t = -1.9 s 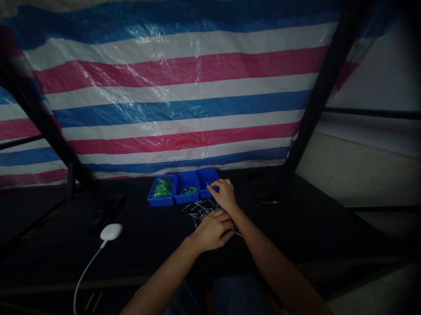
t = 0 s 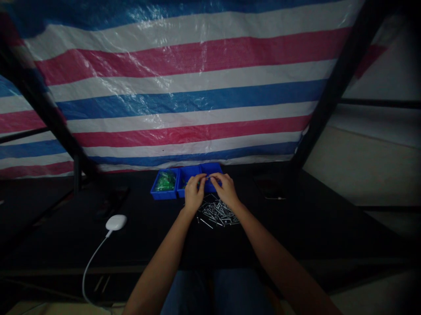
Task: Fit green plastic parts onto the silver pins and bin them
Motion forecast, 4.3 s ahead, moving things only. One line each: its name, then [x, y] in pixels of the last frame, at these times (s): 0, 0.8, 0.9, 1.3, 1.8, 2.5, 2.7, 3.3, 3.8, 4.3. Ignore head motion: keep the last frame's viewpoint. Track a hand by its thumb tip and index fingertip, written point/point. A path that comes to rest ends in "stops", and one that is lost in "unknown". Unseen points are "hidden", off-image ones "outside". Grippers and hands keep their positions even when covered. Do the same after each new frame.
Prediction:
right hand: [212, 179]/[209, 178] [214, 177]/[210, 175] [215, 177]/[210, 175] [212, 179]/[209, 180] [209, 184]/[207, 183] [207, 187]/[206, 186] [208, 186]/[207, 186] [209, 184]/[208, 184] [213, 179]/[212, 176] [212, 179]/[210, 178]

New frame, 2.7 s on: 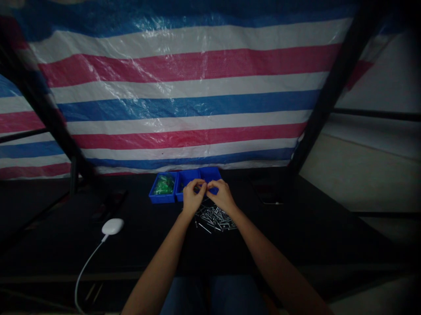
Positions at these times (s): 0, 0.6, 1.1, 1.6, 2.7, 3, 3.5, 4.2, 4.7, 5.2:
silver pin: hidden hidden hidden hidden hidden hidden [206, 200] [206, 183] stops
left hand: [205, 185]/[206, 184] [206, 185]/[207, 184] [202, 183]/[204, 182] [201, 183]/[203, 182] [195, 180]/[196, 177] [190, 178]/[191, 175] [192, 179]/[193, 176] [202, 183]/[203, 183] [200, 183]/[202, 181] [203, 183]/[203, 179]
right hand: [207, 190]/[206, 190] [208, 188]/[207, 188] [212, 183]/[211, 180] [211, 183]/[209, 182] [214, 183]/[213, 181] [206, 196]/[204, 196] [209, 202]/[207, 202] [211, 185]/[209, 185] [209, 187]/[207, 184] [205, 191]/[206, 186]

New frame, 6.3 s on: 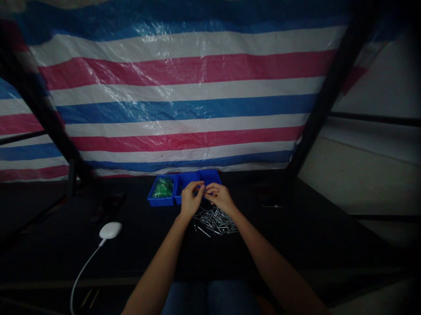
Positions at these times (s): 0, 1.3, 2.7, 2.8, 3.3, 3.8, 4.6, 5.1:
left hand: [204, 187]/[205, 184] [211, 193]/[212, 192] [206, 188]/[207, 189] [202, 185]/[204, 186] [205, 188]/[207, 186] [203, 187]/[204, 182] [197, 184]/[201, 183] [198, 184]/[201, 183]
right hand: [204, 195]/[206, 191] [211, 190]/[208, 187] [215, 183]/[213, 181] [213, 184]/[211, 183] [206, 197]/[205, 198] [213, 192]/[213, 194] [211, 202]/[212, 201] [210, 203]/[210, 204]

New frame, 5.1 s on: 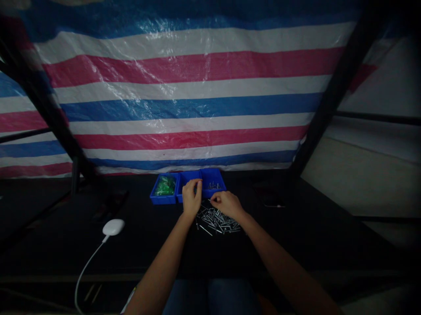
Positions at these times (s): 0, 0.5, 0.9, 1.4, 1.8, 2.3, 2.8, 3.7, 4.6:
silver pin: [209, 200] [212, 187] [217, 186] [216, 186] [214, 185] [209, 186] [209, 187] [213, 188] [218, 186]
left hand: [200, 183]/[203, 182] [211, 188]/[210, 191] [216, 194]/[216, 192] [215, 192]/[216, 193] [212, 190]/[213, 191] [206, 185]/[208, 184] [205, 186]/[210, 181] [212, 188]/[214, 189] [219, 195]/[219, 199]
right hand: [213, 201]/[212, 203] [214, 190]/[213, 190] [221, 182]/[219, 183] [220, 184]/[217, 184] [221, 183]/[217, 184] [214, 189]/[213, 192] [209, 194]/[210, 198] [212, 191]/[210, 192] [222, 185]/[216, 180]

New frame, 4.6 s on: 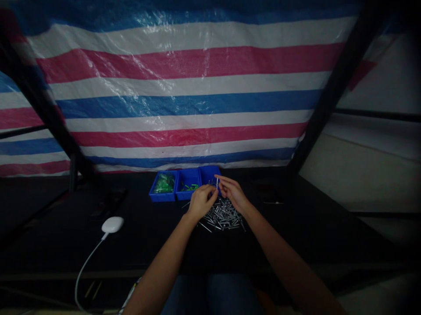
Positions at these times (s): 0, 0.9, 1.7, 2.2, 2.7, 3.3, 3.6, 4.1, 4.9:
left hand: [218, 192]/[218, 196] [213, 189]/[213, 192] [210, 188]/[210, 189] [216, 192]/[217, 190] [219, 205]/[221, 203] [217, 205]/[221, 203] [217, 202]/[221, 201] [210, 187]/[213, 186] [213, 190]/[210, 190]

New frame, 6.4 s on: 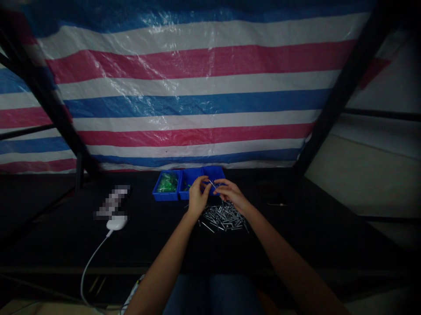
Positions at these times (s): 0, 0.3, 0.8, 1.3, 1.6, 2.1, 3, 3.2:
left hand: [210, 185]/[209, 179] [210, 185]/[211, 181] [211, 184]/[212, 182] [216, 187]/[215, 188] [219, 190]/[216, 195] [220, 191]/[220, 193] [211, 183]/[211, 183] [209, 182]/[210, 180]
right hand: [216, 190]/[214, 183] [214, 193]/[211, 184] [213, 195]/[211, 189] [212, 193]/[211, 192] [216, 189]/[214, 187] [225, 180]/[219, 176] [213, 192]/[213, 188] [216, 189]/[217, 183]

